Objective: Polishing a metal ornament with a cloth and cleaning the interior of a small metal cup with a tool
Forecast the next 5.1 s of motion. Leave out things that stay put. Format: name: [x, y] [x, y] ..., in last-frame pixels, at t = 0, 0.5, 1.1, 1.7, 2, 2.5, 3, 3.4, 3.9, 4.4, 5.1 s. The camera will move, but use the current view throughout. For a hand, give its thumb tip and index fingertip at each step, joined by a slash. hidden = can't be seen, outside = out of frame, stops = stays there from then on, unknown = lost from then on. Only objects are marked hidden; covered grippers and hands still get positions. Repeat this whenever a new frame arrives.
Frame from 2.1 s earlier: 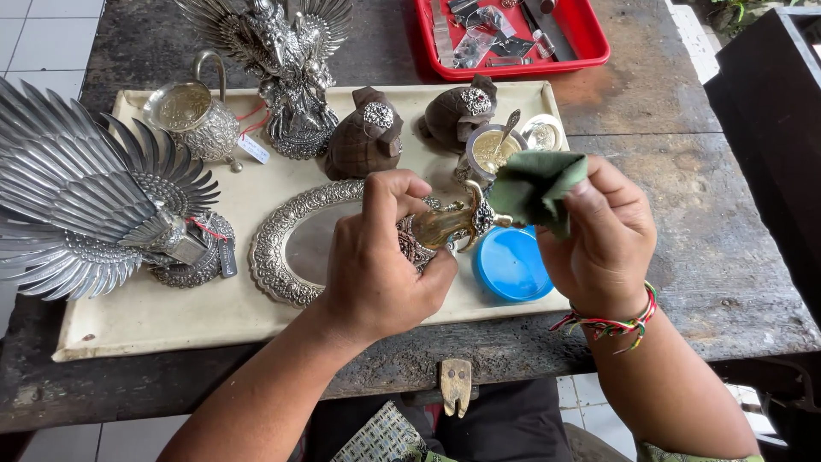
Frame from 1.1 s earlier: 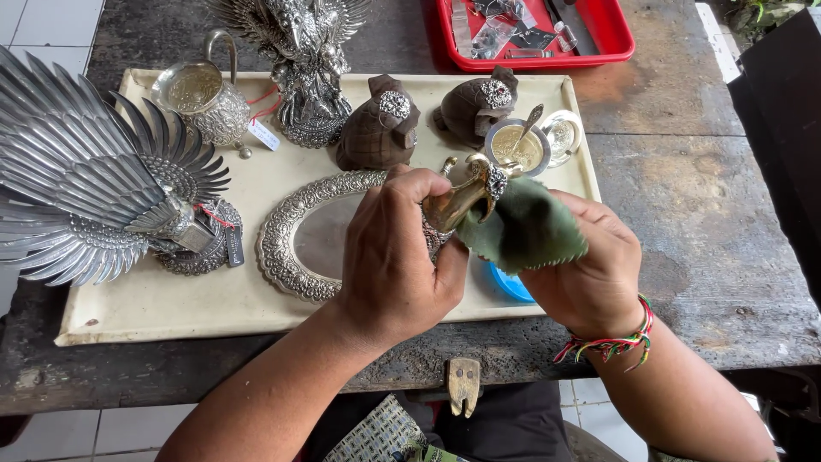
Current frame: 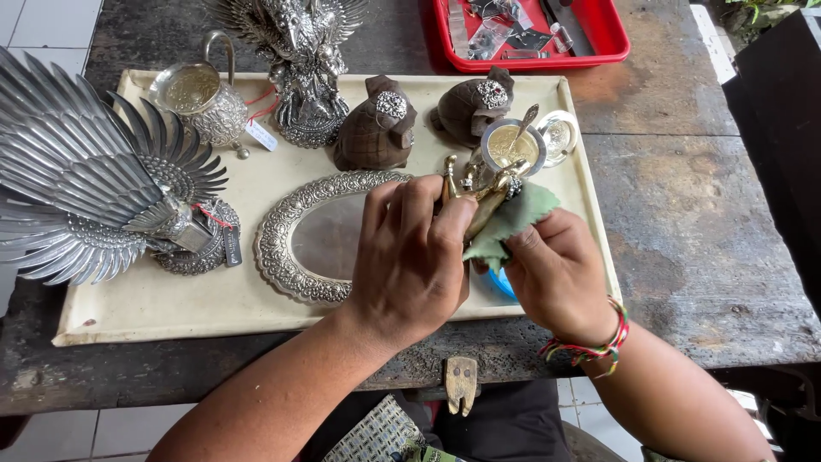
gold and silver bull figurine: [477, 212] [483, 206] [484, 207] [496, 229] [489, 226] [483, 204] [492, 227] [492, 220] [487, 220] [478, 224] [466, 225]
green polishing cloth: [513, 219] [525, 205] [523, 207] [556, 212] [561, 225] [541, 195] [542, 187] [548, 190] [541, 190] [533, 194] [521, 196]
left hand: [448, 219]/[464, 204] [442, 229]/[471, 201] [457, 227]/[476, 206] [472, 252]/[486, 217] [493, 260]/[477, 221] [470, 223]/[484, 206] [499, 248]/[520, 230] [477, 246]/[504, 206] [479, 252]/[495, 204] [471, 257]/[486, 203] [456, 251]/[476, 202]
right hand: [505, 226]/[534, 267] [514, 219]/[558, 243] [506, 214]/[519, 219] [536, 228]/[509, 194] [539, 233]/[525, 231] [529, 211]/[519, 220] [534, 195]/[548, 222] [525, 191]/[538, 210] [522, 201]/[534, 200] [509, 214]/[505, 192] [501, 208]/[501, 207]

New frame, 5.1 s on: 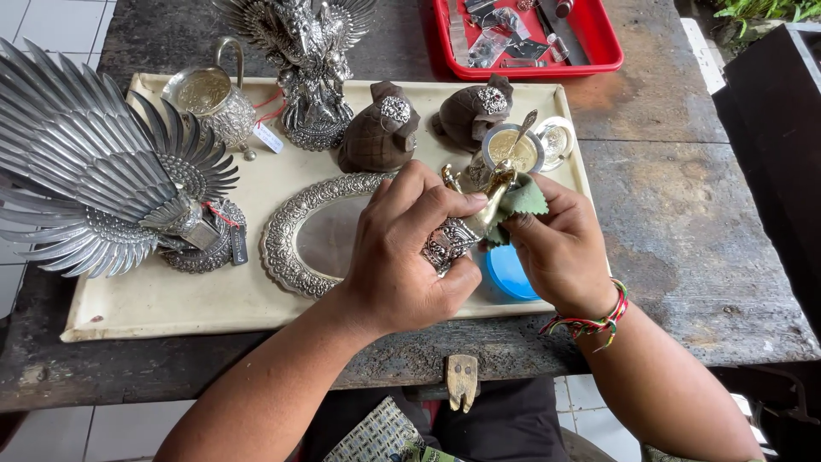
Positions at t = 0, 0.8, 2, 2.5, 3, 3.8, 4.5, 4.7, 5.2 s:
gold and silver bull figurine: [467, 228] [466, 230] [478, 239] [474, 239] [468, 233] [474, 244] [470, 240] [470, 241] [476, 213]
green polishing cloth: [520, 201] [515, 196] [540, 213] [528, 207] [524, 200] [529, 209] [526, 208] [526, 211] [530, 186]
left hand: [457, 254]/[476, 206] [459, 255]/[476, 207] [471, 268]/[482, 224] [468, 264]/[481, 221] [466, 259]/[478, 217] [466, 268]/[480, 224] [464, 264]/[478, 223] [464, 263]/[476, 223] [490, 222]/[495, 225]
right hand: [500, 213]/[500, 212] [499, 214]/[484, 208] [518, 226]/[547, 229] [518, 222]/[506, 227] [509, 219]/[506, 214] [517, 230]/[503, 228] [509, 228]/[502, 221] [504, 222]/[507, 219] [524, 190]/[520, 192]

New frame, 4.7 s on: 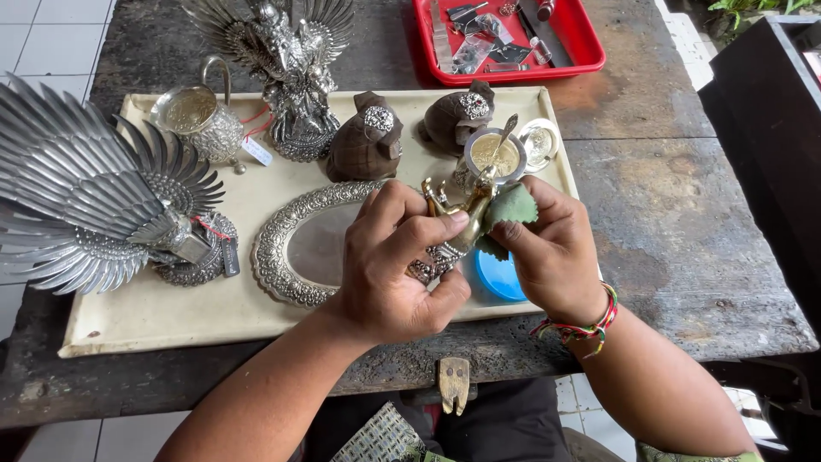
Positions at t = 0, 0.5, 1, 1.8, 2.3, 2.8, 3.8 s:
gold and silver bull figurine: [454, 240] [459, 213] [444, 217] [444, 218] [449, 214] [449, 218] [457, 213]
green polishing cloth: [511, 209] [515, 184] [481, 206] [491, 201] [496, 208] [488, 192] [490, 187]
left hand: [450, 262]/[458, 223] [473, 221]/[478, 224] [447, 229]/[460, 232] [449, 225]/[457, 230] [455, 226]/[463, 227] [454, 230]/[471, 231] [455, 232]/[477, 227]
right hand: [489, 221]/[493, 218] [508, 189]/[505, 191] [502, 210]/[487, 185] [505, 196]/[512, 196] [503, 203]/[504, 181] [489, 186]/[506, 188] [508, 185]/[514, 219]

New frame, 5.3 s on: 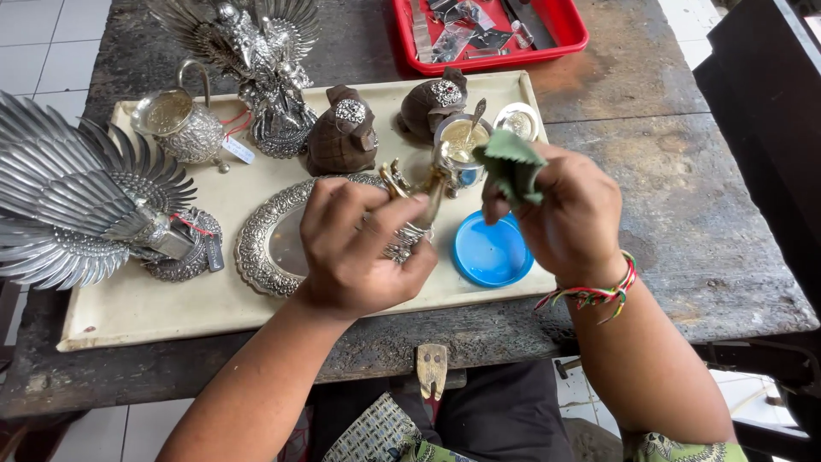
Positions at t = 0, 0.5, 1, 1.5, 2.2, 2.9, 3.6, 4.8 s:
gold and silver bull figurine: [413, 218] [404, 207] [392, 237] [364, 188] [383, 207] [406, 230] [393, 201] [322, 181]
green polishing cloth: [511, 164] [469, 161] [465, 195] [436, 173] [435, 186] [461, 180] [488, 165] [333, 222]
left hand: [423, 223]/[426, 201] [406, 229]/[418, 179] [419, 261]/[414, 209] [373, 193]/[379, 168] [390, 208]/[399, 196] [424, 238]/[415, 213] [389, 201]/[400, 189] [270, 170]/[324, 172]
right hand: [517, 177]/[509, 200] [467, 187]/[453, 183] [470, 214]/[482, 235] [458, 181]/[442, 203] [455, 199]/[444, 185] [492, 185]/[488, 193] [531, 155]/[510, 170] [335, 346]/[327, 258]

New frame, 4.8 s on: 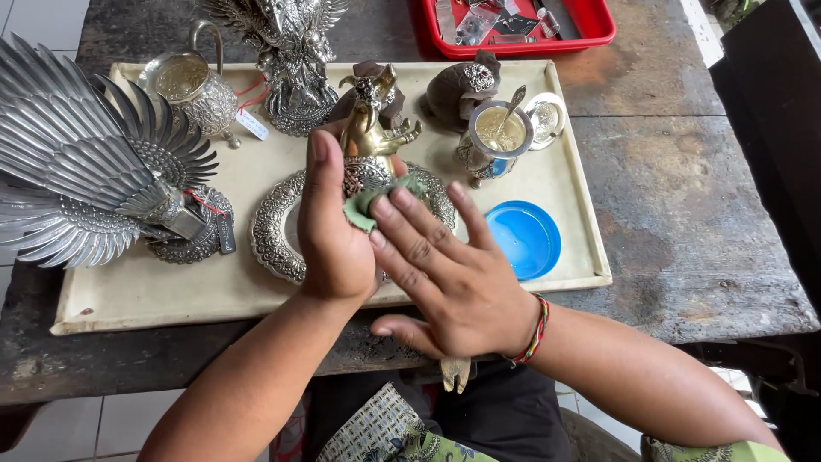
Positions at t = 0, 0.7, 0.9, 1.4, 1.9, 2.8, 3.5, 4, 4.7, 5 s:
gold and silver bull figurine: [368, 157] [418, 168] [420, 174] [413, 172] [349, 142] [328, 141] [287, 128] [276, 131] [266, 137] [235, 157]
green polishing cloth: [376, 201] [446, 168] [462, 228] [438, 169] [400, 247] [414, 246] [428, 257] [421, 252] [422, 252] [445, 244]
left hand: [317, 141]/[368, 147] [420, 176]/[415, 140] [411, 168]/[423, 136] [408, 166]/[406, 132] [348, 105]/[353, 94] [339, 155]/[327, 134] [303, 145]/[267, 135] [301, 149]/[274, 114] [280, 147]/[276, 116] [303, 166]/[295, 110]
right hand: [373, 331]/[369, 239] [414, 248]/[448, 187] [420, 269]/[458, 192] [414, 240]/[444, 187] [424, 255]/[393, 258] [440, 260]/[439, 261] [455, 273]/[450, 272] [448, 275]/[439, 266] [447, 277]/[436, 264] [467, 265]/[439, 254]

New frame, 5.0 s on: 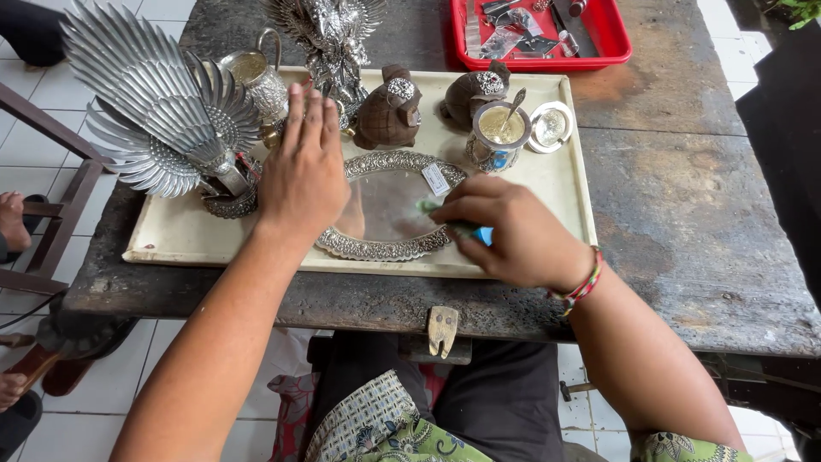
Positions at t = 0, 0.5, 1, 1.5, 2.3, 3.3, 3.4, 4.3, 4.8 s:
gold and silver bull figurine: [276, 130] [296, 129] stops
green polishing cloth: [436, 212] [557, 91] [561, 73] [520, 136] [593, 158] [632, 166] [604, 179] [544, 214] [563, 203]
small silver spoon: [512, 110] [513, 111] [528, 108] [495, 173] [427, 129] [429, 139] [429, 139] [433, 141] [445, 164]
left hand: [330, 145]/[329, 99] [476, 163]/[470, 106] [481, 148]/[477, 110] [499, 185]/[502, 177] [449, 141]/[448, 146] [451, 145]/[449, 149] [450, 145]/[448, 150] [454, 139]/[447, 154] [471, 163]/[461, 167]
right hand: [454, 232]/[430, 220] [529, 87]/[544, 82] [562, 71]/[564, 75] [523, 130]/[526, 116] [569, 148]/[602, 154] [635, 166]/[624, 156] [600, 187]/[597, 184] [543, 223]/[535, 226] [564, 209]/[557, 206]

